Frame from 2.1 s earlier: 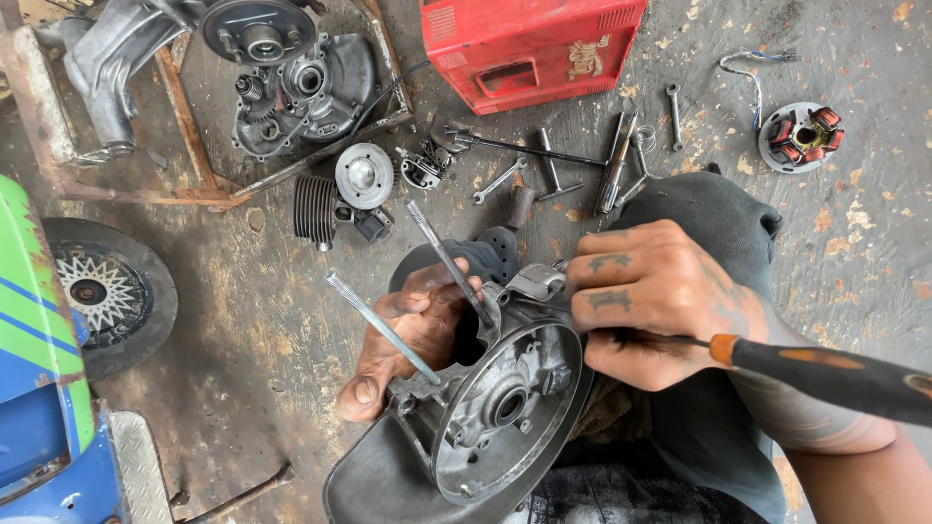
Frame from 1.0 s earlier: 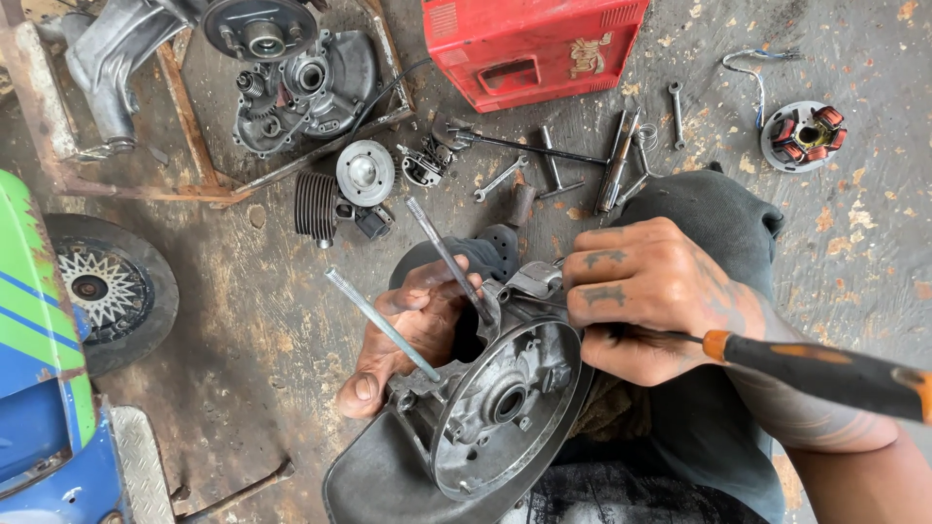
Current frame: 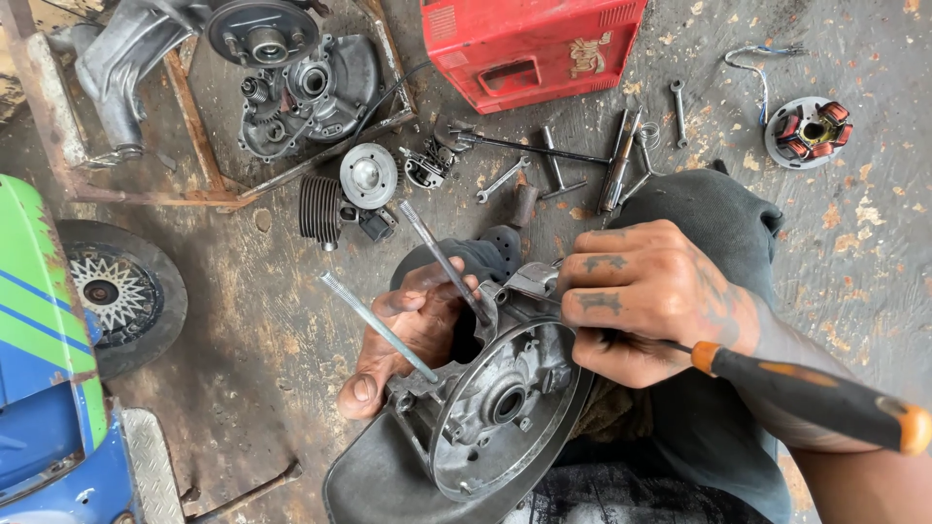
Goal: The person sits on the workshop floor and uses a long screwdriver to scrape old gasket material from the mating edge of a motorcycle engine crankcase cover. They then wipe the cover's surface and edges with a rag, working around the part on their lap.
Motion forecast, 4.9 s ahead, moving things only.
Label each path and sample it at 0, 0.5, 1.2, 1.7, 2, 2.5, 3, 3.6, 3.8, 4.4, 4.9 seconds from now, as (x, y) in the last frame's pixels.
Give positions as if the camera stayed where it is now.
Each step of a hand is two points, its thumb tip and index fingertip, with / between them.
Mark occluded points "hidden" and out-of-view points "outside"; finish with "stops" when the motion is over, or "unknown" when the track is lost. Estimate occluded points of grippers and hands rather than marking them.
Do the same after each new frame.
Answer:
long black and orange screwdriver: (718, 360) (717, 380) (730, 322) (722, 323) (722, 323) (723, 324) (721, 353) (785, 283) (732, 286) (703, 334) (693, 324)
left hand: (365, 410)/(417, 300) (364, 410)/(418, 301) (376, 387)/(419, 297) (377, 388)/(421, 300) (377, 384)/(421, 298) (378, 383)/(422, 296) (375, 379)/(421, 294) (380, 388)/(436, 290) (380, 392)/(431, 301) (379, 406)/(421, 308) (378, 408)/(427, 311)
right hand: (571, 299)/(586, 335) (575, 313)/(587, 346) (581, 332)/(553, 311) (561, 320)/(550, 306) (561, 315)/(551, 304) (559, 316)/(553, 300) (552, 322)/(554, 303) (578, 294)/(570, 272) (558, 300)/(548, 284) (541, 317)/(526, 298) (529, 319)/(516, 301)

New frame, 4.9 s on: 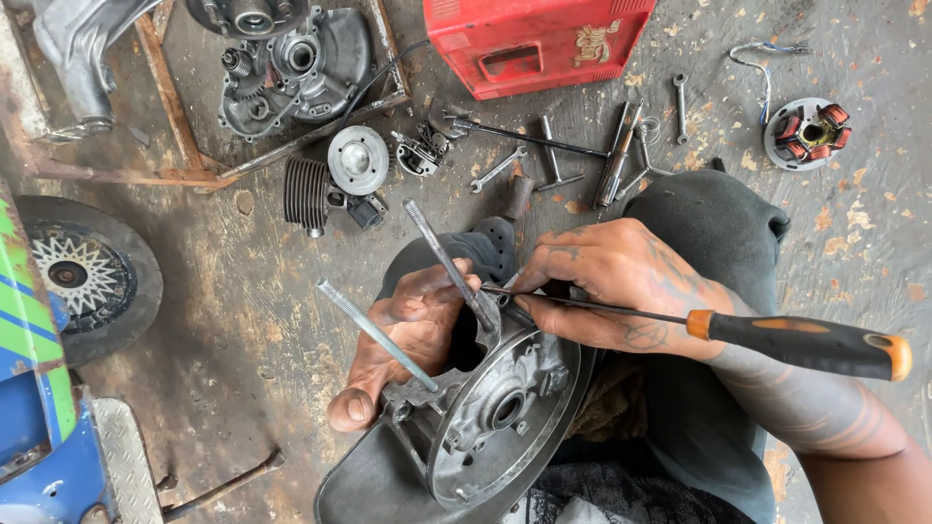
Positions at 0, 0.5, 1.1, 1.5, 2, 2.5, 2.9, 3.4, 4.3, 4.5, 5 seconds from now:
grey metal crankcase half: (484, 406) (448, 438) (420, 451) (432, 449) (387, 514) (396, 503) outside outside outside outside outside
long black and orange screwdriver: (711, 326) (765, 257) (700, 378) (764, 371) (657, 334) (598, 308) (632, 419) hidden hidden hidden hidden
dirty brown rag: (610, 403) (610, 403) (610, 403) (610, 403) (610, 403) (610, 403) (610, 403) (610, 403) (610, 403) (610, 403) (635, 329)
left hand: (376, 406)/(432, 306) (365, 413)/(432, 298) (373, 370)/(427, 281) (387, 355)/(443, 274) (318, 479)/(361, 380) outside/(434, 438) outside outside (260, 498)/outside (493, 449)/(475, 456) (600, 437)/(615, 427)
right hand: (537, 315)/(525, 297) (552, 330)/(562, 320) (524, 385)/(534, 376) (624, 386)/(631, 405) (552, 284)/(543, 185) (507, 227)/(483, 254) (519, 290)/(495, 320) unknown

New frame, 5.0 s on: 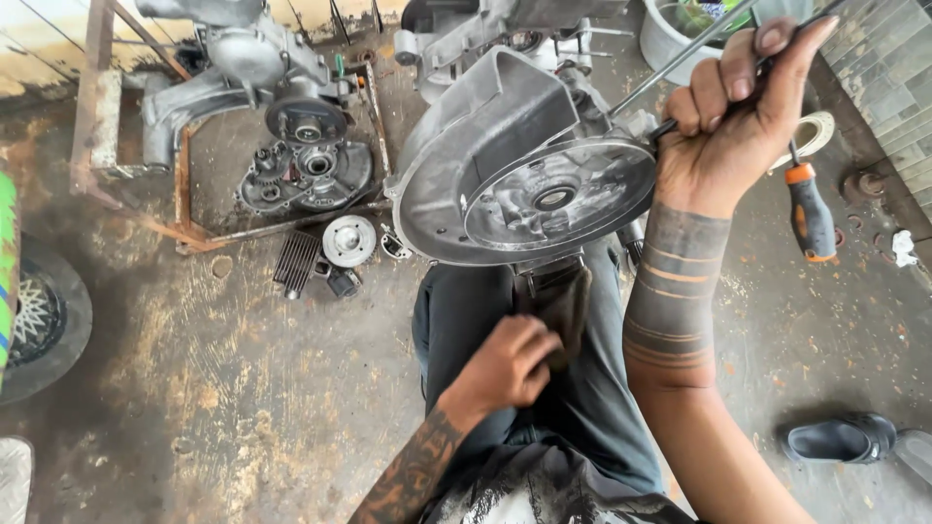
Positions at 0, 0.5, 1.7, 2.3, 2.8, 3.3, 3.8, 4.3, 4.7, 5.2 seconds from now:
grey metal crankcase half: (521, 172) (539, 175) (525, 261) (514, 255) (515, 260) (518, 252) (516, 255) (513, 232) (503, 226) (495, 227)
long black and orange screwdriver: (798, 175) (815, 188) (634, 171) (637, 203) (643, 205) (648, 207) (684, 217) (733, 180) (606, 120) (580, 140)
dirty brown rag: (556, 306) (471, 323) (470, 386) (451, 328) (438, 325) stops
left hand: (541, 360)/(554, 338) (418, 275)/(391, 212) (480, 362)/(470, 337) (503, 340)/(529, 330) (434, 263)/(442, 249) (403, 216)/(388, 196) (400, 232)/(405, 186) stops
right hand: (830, 52)/(767, 59) (860, 69)/(798, 70) (661, 80)/(641, 108) (639, 141)/(627, 145) (630, 155)/(609, 150) (635, 159)/(607, 153) (651, 176)/(626, 183) (625, 159)/(626, 145) (524, 146)/(538, 152) (513, 162)/(513, 160)

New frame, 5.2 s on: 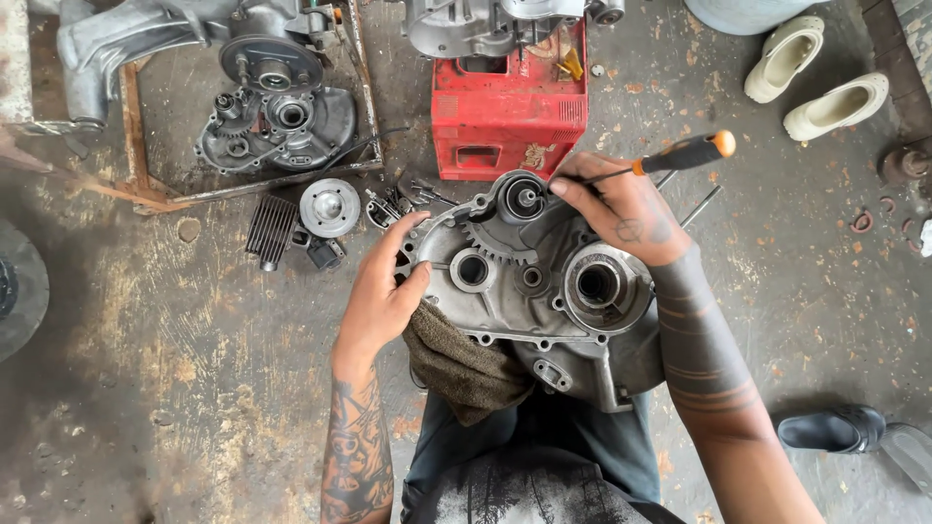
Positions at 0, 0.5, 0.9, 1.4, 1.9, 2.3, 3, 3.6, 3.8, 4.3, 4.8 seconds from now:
long black and orange screwdriver: (642, 166) (591, 187) (588, 171) (596, 159) (602, 156) (582, 163) (585, 170) (771, 172) (886, 191) (703, 259) (694, 276)
left hand: (426, 266)/(428, 207) (425, 266)/(426, 207) (425, 266)/(425, 206) (422, 269)/(419, 206) (426, 261)/(420, 205) (429, 255)/(418, 202) (429, 264)/(422, 216) (421, 262)/(408, 222) (425, 270)/(398, 227) (427, 281)/(387, 213) (431, 282)/(388, 214)
right hand: (557, 186)/(555, 182) (546, 191)/(557, 180) (568, 184)/(584, 171) (567, 175)/(578, 160) (568, 175)/(577, 161) (565, 176)/(574, 161) (557, 180)/(571, 175) (781, 156)/(781, 144) (900, 185)/(887, 156) (685, 258)/(692, 247) (678, 276)/(682, 261)

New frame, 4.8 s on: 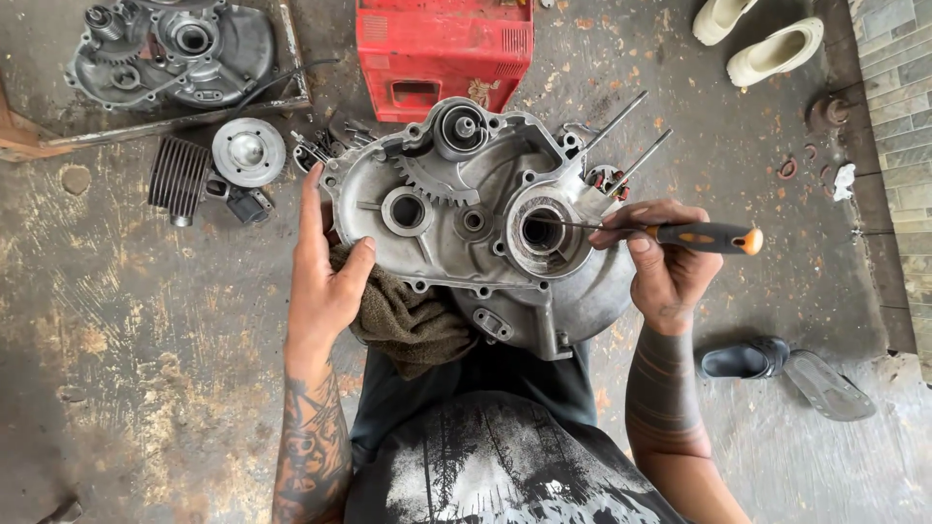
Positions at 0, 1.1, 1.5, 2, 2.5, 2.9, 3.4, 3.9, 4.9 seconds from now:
grey metal crankcase half: (495, 229) (489, 233) (484, 236) (487, 236) (491, 236) (484, 240) (483, 236) (476, 240) (466, 249)
long black and orange screwdriver: (655, 233) (644, 237) (580, 222) (573, 224) (572, 236) (525, 227) (518, 221) (515, 217) (458, 231)
right hand: (640, 233)/(644, 217) (627, 235)/(629, 225) (557, 230)/(557, 216) (555, 226)/(555, 213) (557, 238)/(550, 224) (506, 236)/(499, 223) (504, 227)/(493, 211) (507, 220)/(502, 198) (434, 239)/(434, 209)

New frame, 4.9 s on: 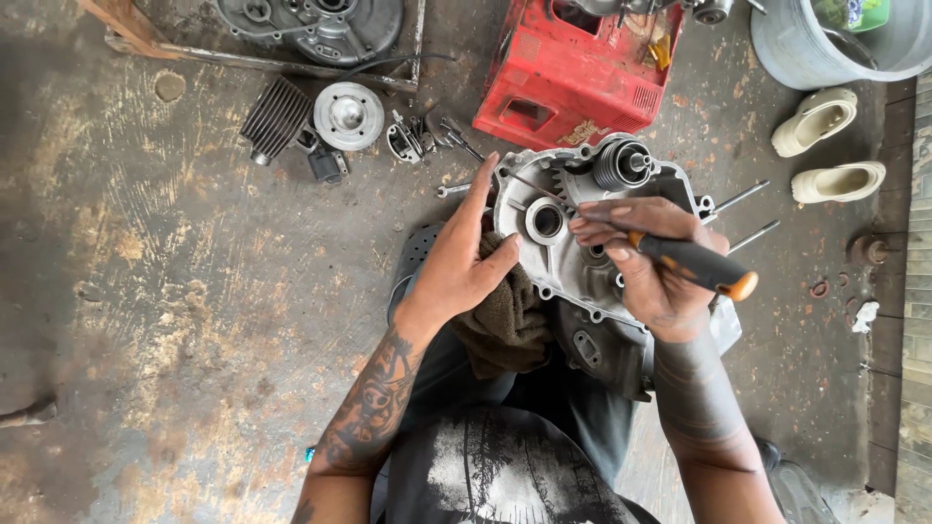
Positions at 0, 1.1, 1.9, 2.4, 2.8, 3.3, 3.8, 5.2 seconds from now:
grey metal crankcase half: (600, 259) (617, 263) (616, 258) (620, 261) (619, 261) (617, 261) (608, 264) (605, 273)
long black and orange screwdriver: (638, 240) (587, 151) (616, 160) (736, 130) (690, 136) (742, 159) (695, 177) (624, 182)
left hand: (522, 237)/(490, 150) (525, 240)/(493, 155) (518, 238)/(486, 158) (515, 242)/(512, 173) (513, 241)/(515, 177) (510, 243)/(518, 186) (512, 249)/(522, 195) (501, 258)/(499, 210)
right hand: (612, 239)/(617, 213) (567, 160)/(566, 148) (593, 169)/(596, 146) (706, 124)/(706, 113) (662, 134)/(669, 115) (711, 146)/(711, 147) (671, 173)/(676, 161) (578, 192)/(559, 189)

